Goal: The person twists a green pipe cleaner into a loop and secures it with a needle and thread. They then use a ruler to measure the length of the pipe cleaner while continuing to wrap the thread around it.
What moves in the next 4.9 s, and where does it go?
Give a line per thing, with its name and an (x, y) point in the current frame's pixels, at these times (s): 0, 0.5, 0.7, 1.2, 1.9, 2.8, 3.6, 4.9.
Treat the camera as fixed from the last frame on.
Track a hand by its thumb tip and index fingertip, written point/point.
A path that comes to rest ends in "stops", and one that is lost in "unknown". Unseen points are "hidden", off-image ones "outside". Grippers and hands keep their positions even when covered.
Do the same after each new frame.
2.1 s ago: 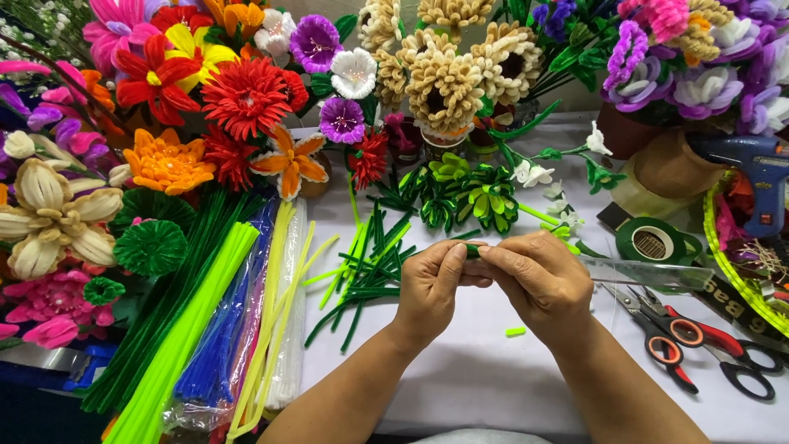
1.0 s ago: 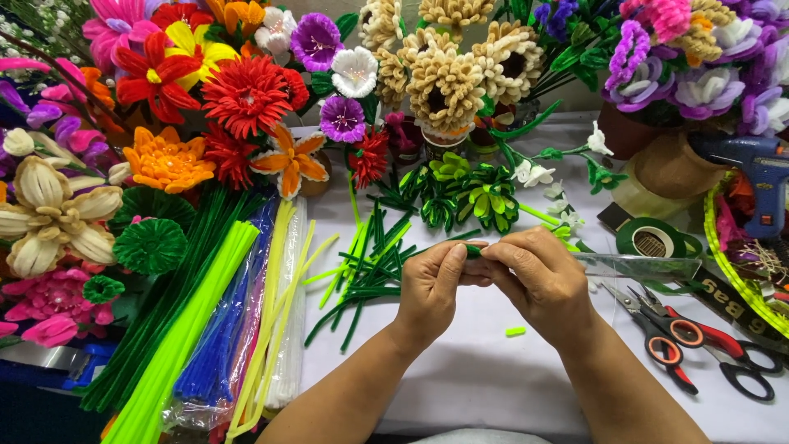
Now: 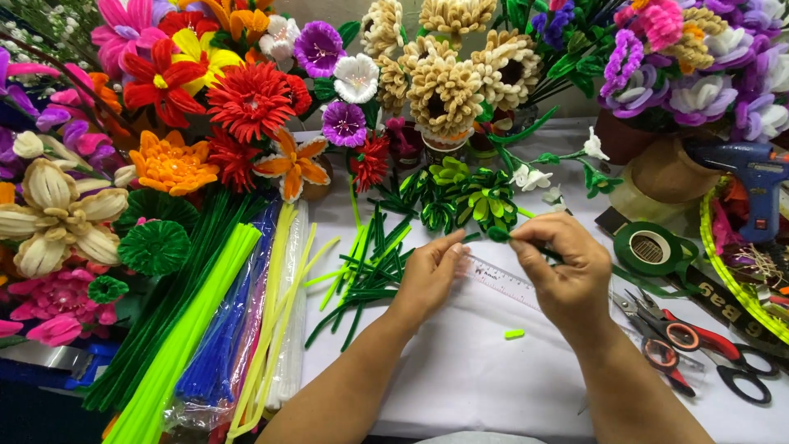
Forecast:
dark green pipe cleaner piece: (503, 234) (474, 252) (470, 257) (471, 253) (470, 256) (473, 266) (472, 265) (475, 251)
clear plastic ruler: (524, 291) (505, 308) stops
left hand: (461, 246)/(466, 231) (470, 253)/(474, 251) (464, 254)/(469, 257) (468, 246)/(474, 257) (467, 255)/(468, 260) (467, 262)/(467, 270) (463, 261)/(464, 268) (464, 250)/(468, 258)
right hand: (511, 239)/(514, 234) (481, 251)/(478, 254) (479, 251)/(476, 255) (475, 251)/(478, 252) (477, 251)/(473, 256) (476, 267)/(479, 263) (483, 259)/(480, 266) (484, 249)/(483, 251)

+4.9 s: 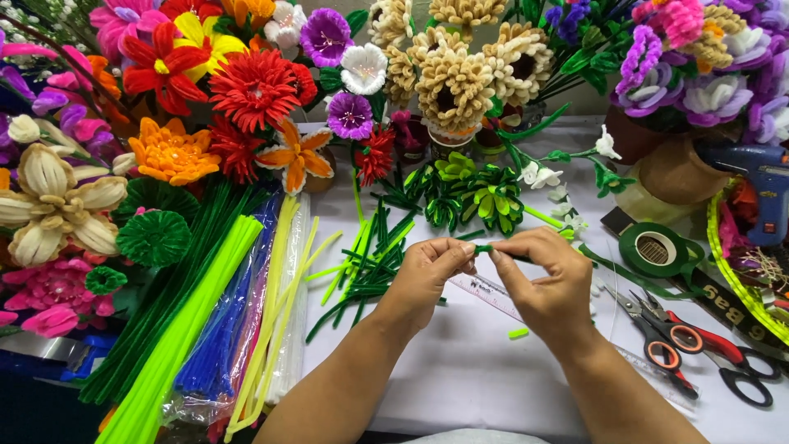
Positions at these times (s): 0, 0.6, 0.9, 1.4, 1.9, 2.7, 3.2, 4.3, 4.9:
dark green pipe cleaner piece: (485, 249) (490, 268) (492, 276) (494, 285) (496, 271) (491, 251) (487, 248) (480, 283) (481, 268)
left hand: (472, 247)/(476, 256) (473, 251)/(473, 257) (476, 263)/(477, 267) (479, 267)/(481, 277) (479, 266)/(480, 270) (482, 251)/(482, 252) (476, 247)/(478, 250) (473, 304)/(471, 305) (473, 299)/(473, 297)
right hand: (494, 248)/(494, 249) (493, 259)/(488, 262) (487, 258)/(482, 256) (489, 265)/(483, 268) (491, 263)/(489, 257) (483, 257)/(478, 259) (484, 256)/(484, 254) (480, 278)/(480, 294) (475, 283)/(482, 296)

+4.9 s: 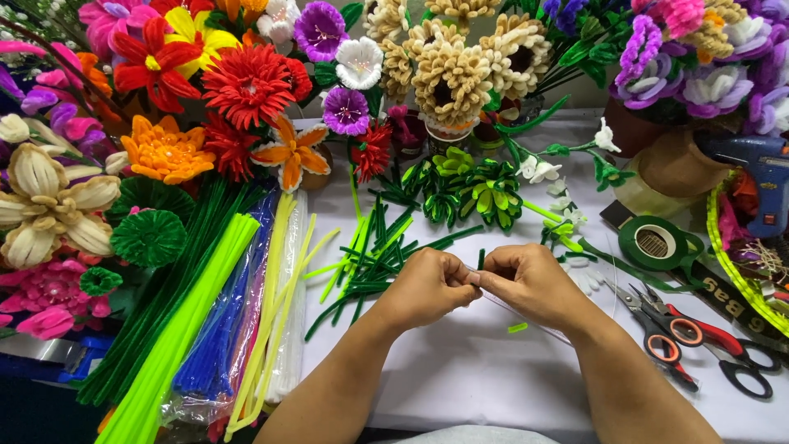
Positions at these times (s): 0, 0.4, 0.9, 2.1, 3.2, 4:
dark green pipe cleaner piece: (481, 263) (491, 264) (489, 264) (493, 260) (480, 265) (474, 245)
left hand: (473, 294)/(473, 292) (486, 282)/(487, 284) (486, 282)/(483, 280) (493, 267)/(492, 270) (477, 255)/(478, 262) (469, 236)/(477, 246)
right hand: (475, 278)/(482, 291) (482, 266)/(491, 275) (487, 267)/(486, 270) (494, 253)/(494, 253) (504, 253)/(475, 257) (485, 254)/(479, 253)

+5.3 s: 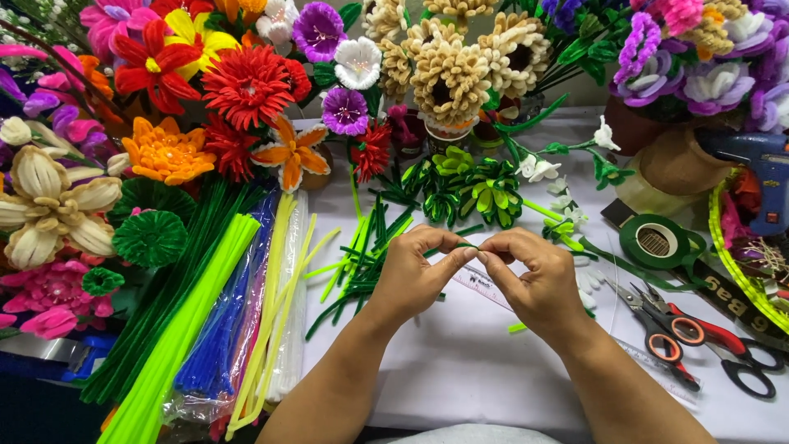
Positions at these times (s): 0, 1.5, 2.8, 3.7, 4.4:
dark green pipe cleaner piece: (469, 247) (463, 245) (460, 242) (478, 239) (490, 244)
left hand: (470, 251)/(469, 250) (472, 245)/(470, 251) (467, 247)/(470, 254) (485, 251)/(486, 262) (490, 257)/(484, 252)
right hand: (481, 253)/(478, 254) (478, 250)/(480, 253) (477, 249)/(476, 250) (495, 236)/(488, 227) (492, 238)/(493, 248)

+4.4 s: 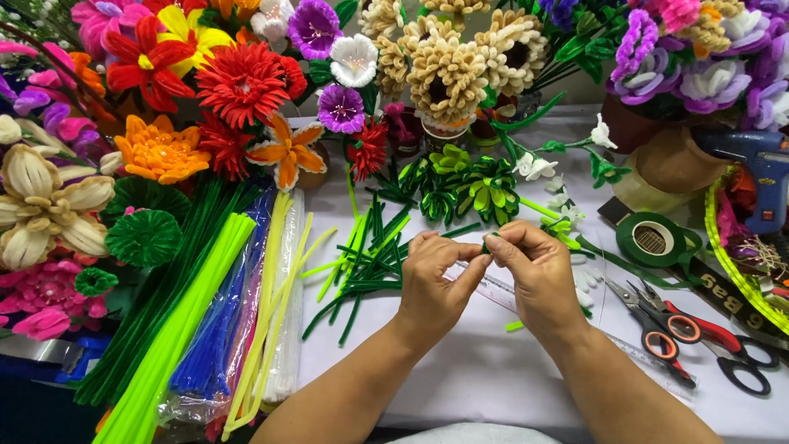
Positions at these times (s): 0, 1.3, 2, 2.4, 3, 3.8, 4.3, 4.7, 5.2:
dark green pipe cleaner piece: (488, 243) (484, 241) (480, 242) (483, 238) (480, 245) (470, 236) stops
left hand: (488, 256)/(482, 250) (486, 257)/(479, 259) (481, 253)/(475, 260) (487, 259)/(480, 258) (471, 244)/(468, 238) (463, 235)/(466, 239) (466, 238)/(469, 245) stops
right hand: (489, 237)/(491, 247) (484, 245)/(488, 242) (482, 245)/(482, 244) (485, 241)/(483, 241) (487, 243)/(485, 244) (478, 247)/(477, 248) stops

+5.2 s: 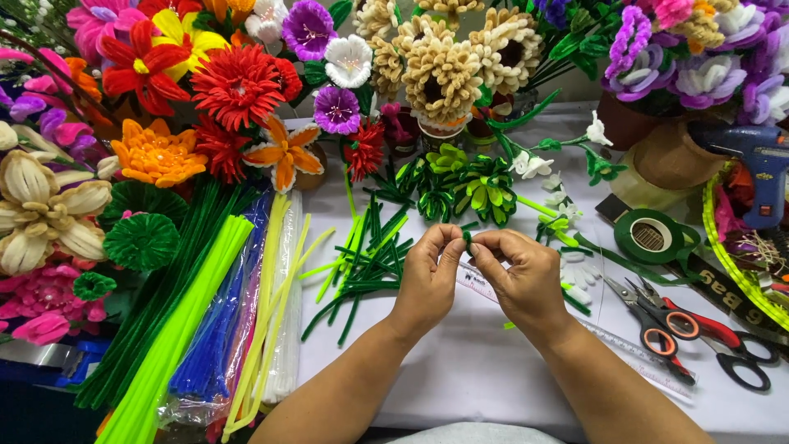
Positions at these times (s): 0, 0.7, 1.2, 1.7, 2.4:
left hand: (459, 238)/(467, 247) (458, 232)/(464, 239) (460, 235)/(467, 245) (466, 240)/(464, 230) (464, 243)/(458, 238)

